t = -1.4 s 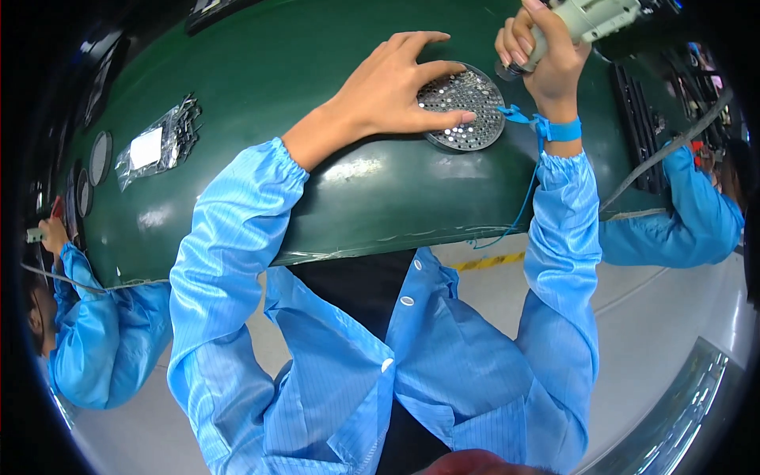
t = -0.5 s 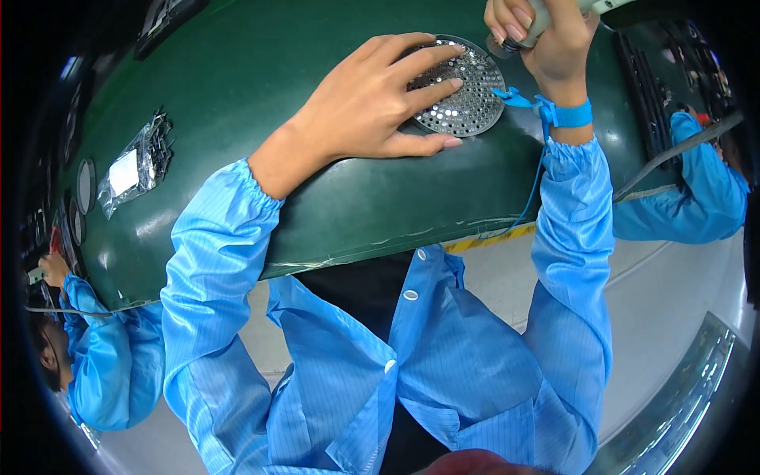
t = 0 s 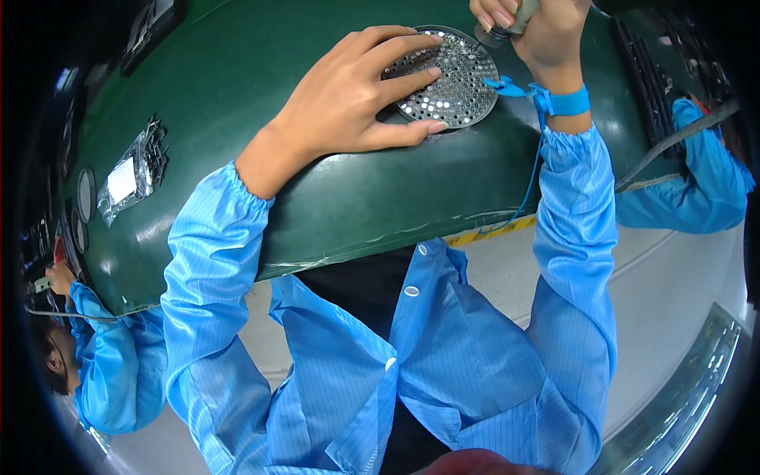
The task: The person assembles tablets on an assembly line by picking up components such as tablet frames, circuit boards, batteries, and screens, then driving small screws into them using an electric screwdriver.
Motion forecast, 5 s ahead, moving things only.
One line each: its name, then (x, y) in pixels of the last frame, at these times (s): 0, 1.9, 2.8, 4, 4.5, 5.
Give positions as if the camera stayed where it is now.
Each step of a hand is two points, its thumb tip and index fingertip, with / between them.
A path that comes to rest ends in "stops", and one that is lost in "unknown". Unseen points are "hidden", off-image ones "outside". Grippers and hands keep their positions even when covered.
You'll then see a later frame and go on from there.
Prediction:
left hand: (422, 119)/(438, 73) (435, 128)/(437, 74) (455, 129)/(450, 62) (419, 127)/(416, 72) (401, 121)/(412, 74) (400, 124)/(413, 79)

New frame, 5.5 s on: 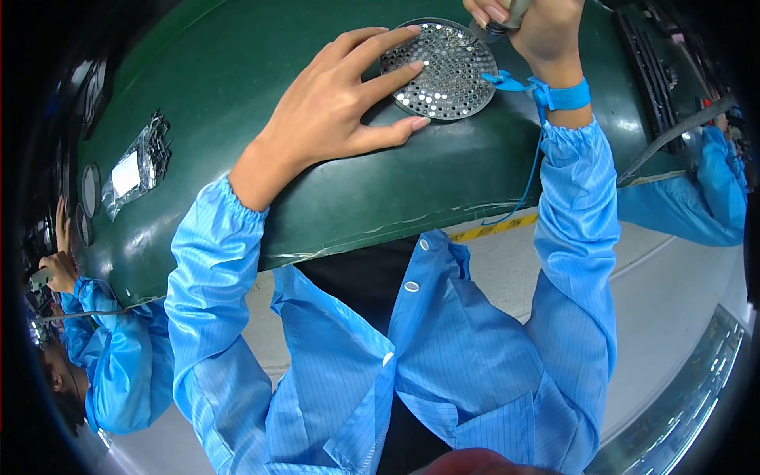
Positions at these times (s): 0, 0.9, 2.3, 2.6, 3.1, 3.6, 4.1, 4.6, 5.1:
left hand: (405, 116)/(417, 68) (410, 116)/(422, 68) (400, 98)/(410, 69) (397, 98)/(407, 72) (395, 86)/(405, 59) (406, 103)/(409, 70) (424, 74)/(420, 34) (413, 115)/(416, 68) (404, 117)/(420, 72)

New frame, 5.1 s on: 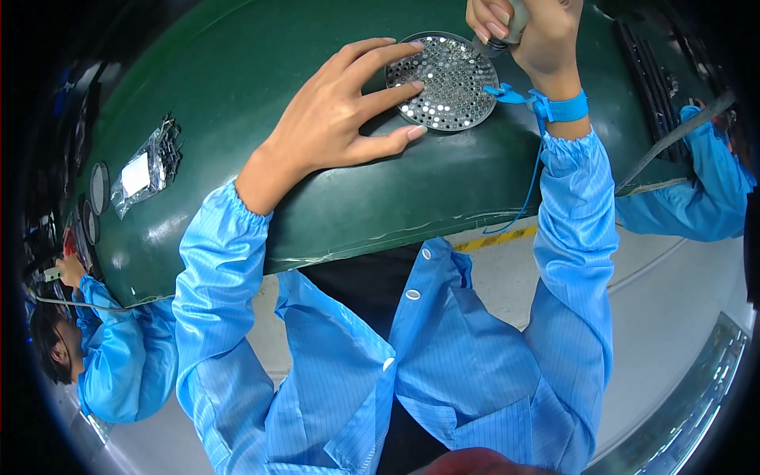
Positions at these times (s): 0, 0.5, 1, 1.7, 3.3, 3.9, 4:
left hand: (406, 128)/(422, 85) (442, 88)/(431, 42) (432, 126)/(431, 71) (407, 150)/(427, 94) (394, 123)/(395, 80) (428, 135)/(397, 84) (430, 136)/(399, 84)

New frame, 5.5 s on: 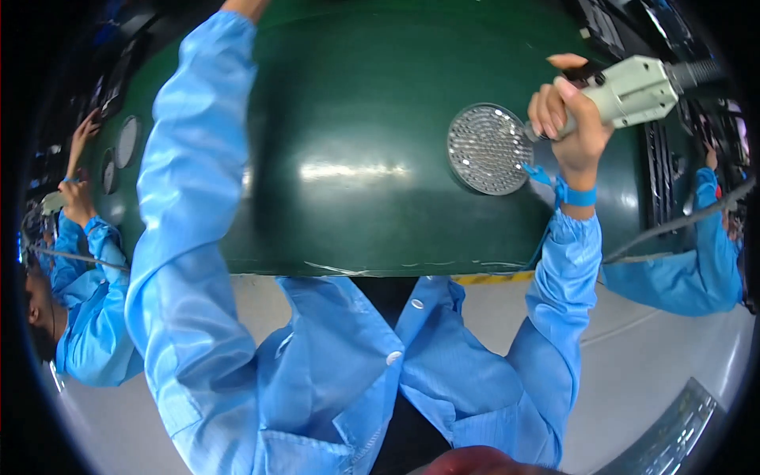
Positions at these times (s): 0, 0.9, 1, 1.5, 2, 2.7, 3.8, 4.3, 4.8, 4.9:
pale green electric screwdriver: (617, 97) (620, 105) (619, 108) (617, 100) (618, 109) (618, 104) outside outside stops
open black tablet assembly: hidden (377, 191) (377, 191) (377, 191) (377, 191) (377, 191) (389, 210) (387, 212) stops
small thin black component: hidden hidden hidden (209, 59) (319, 76) (326, 91) (343, 114) stops
left hand: outside (239, 106)/(226, 101) (248, 110)/(236, 102) (204, 78)/(210, 58) (307, 83)/(315, 77) (318, 93)/(325, 85) (332, 115)/(342, 105) (334, 110)/(345, 108) stops
right hand: (566, 82)/(548, 55) (572, 91)/(551, 58) (572, 91)/(552, 58) (567, 91)/(542, 56) (571, 94)/(548, 61) (571, 89)/(554, 101) (331, 10)/(307, 24) (318, 15)/(299, 26) (327, 12)/(304, 24) (325, 13)/(302, 22)

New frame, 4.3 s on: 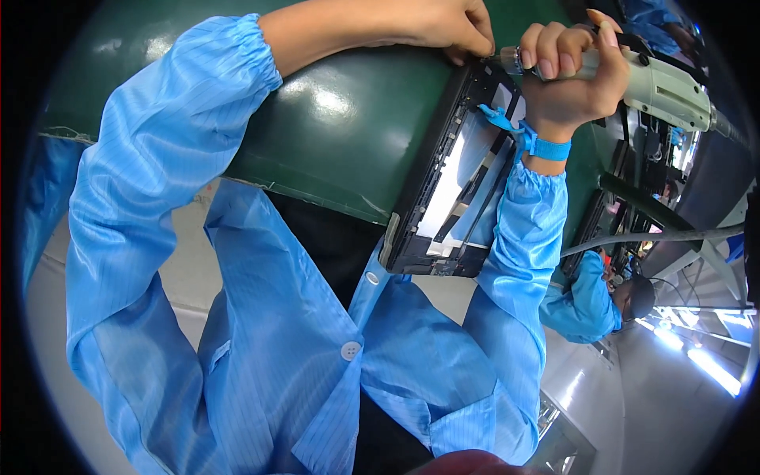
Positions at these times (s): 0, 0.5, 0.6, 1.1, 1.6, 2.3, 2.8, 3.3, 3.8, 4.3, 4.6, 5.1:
pale green electric screwdriver: (651, 85) (648, 85) (648, 85) (638, 66) (626, 54) (657, 146) (627, 197) (623, 184) (631, 193) (634, 198) (631, 191) (627, 192)
open black tablet assembly: (463, 170) (460, 170) (460, 171) (460, 170) (458, 184) (559, 14) outside (645, 29) hidden hidden hidden hidden
open black tablet assembly: hidden hidden hidden hidden hidden hidden (643, 93) (600, 45) (562, 92) (479, 149) stops
left hand: (492, 53)/(487, 55) (495, 52)/(485, 56) (496, 53)/(486, 56) (496, 52)/(486, 55) (474, 140)/(473, 85) (465, 41)/outside outside (581, 29)/(553, 3) (490, 40)/(455, 19) outside outside outside
right hand: (617, 43)/(583, 10) (620, 49)/(584, 12) (621, 49)/(584, 9) (609, 15)/(575, 43) (592, 1)/(570, 17) (639, 112)/(635, 98) (620, 165)/(620, 154) (613, 154)/(613, 146) (622, 162)/(621, 147) (621, 167)/(618, 147) (618, 164)/(615, 141) (613, 164)/(611, 139)

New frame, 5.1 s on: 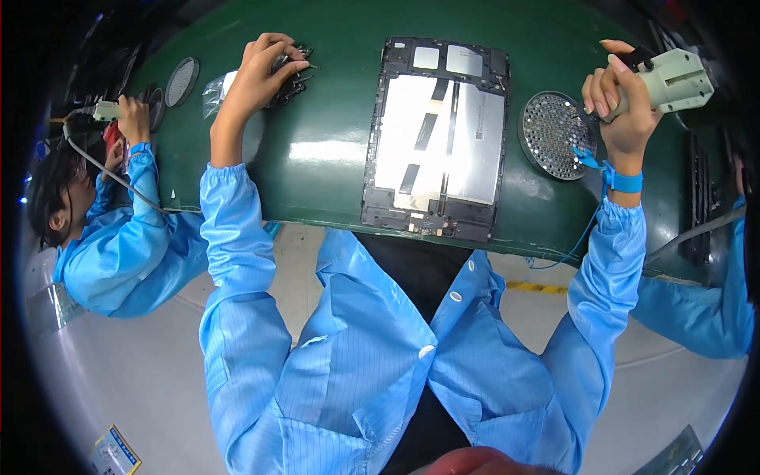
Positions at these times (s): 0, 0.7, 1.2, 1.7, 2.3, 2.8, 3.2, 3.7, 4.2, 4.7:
pale green electric screwdriver: (663, 85) (657, 79) (664, 85) (645, 88) (644, 87) (644, 86) (648, 59) outside outside outside
open black tablet assembly: (438, 138) (438, 138) (438, 138) (438, 138) (438, 138) (438, 138) (438, 155) (443, 155) (431, 165) (434, 166)
small thin black component: (309, 67) (404, 40) (399, 35) (393, 39) (395, 41) (396, 43) (403, 59) (419, 58) stops
left hand: (303, 64)/(298, 53) (389, 40)/(389, 35) (385, 39)/(390, 33) (385, 41)/(388, 47) (390, 39)/(391, 49) (385, 41)/(385, 49) (388, 57)/(396, 61) (411, 53)/(416, 60) (405, 58)/(413, 57) (406, 59)/(415, 59)
right hand: (618, 63)/(599, 40) (616, 63)/(596, 38) (614, 55)/(603, 40) (590, 63)/(574, 52) unknown

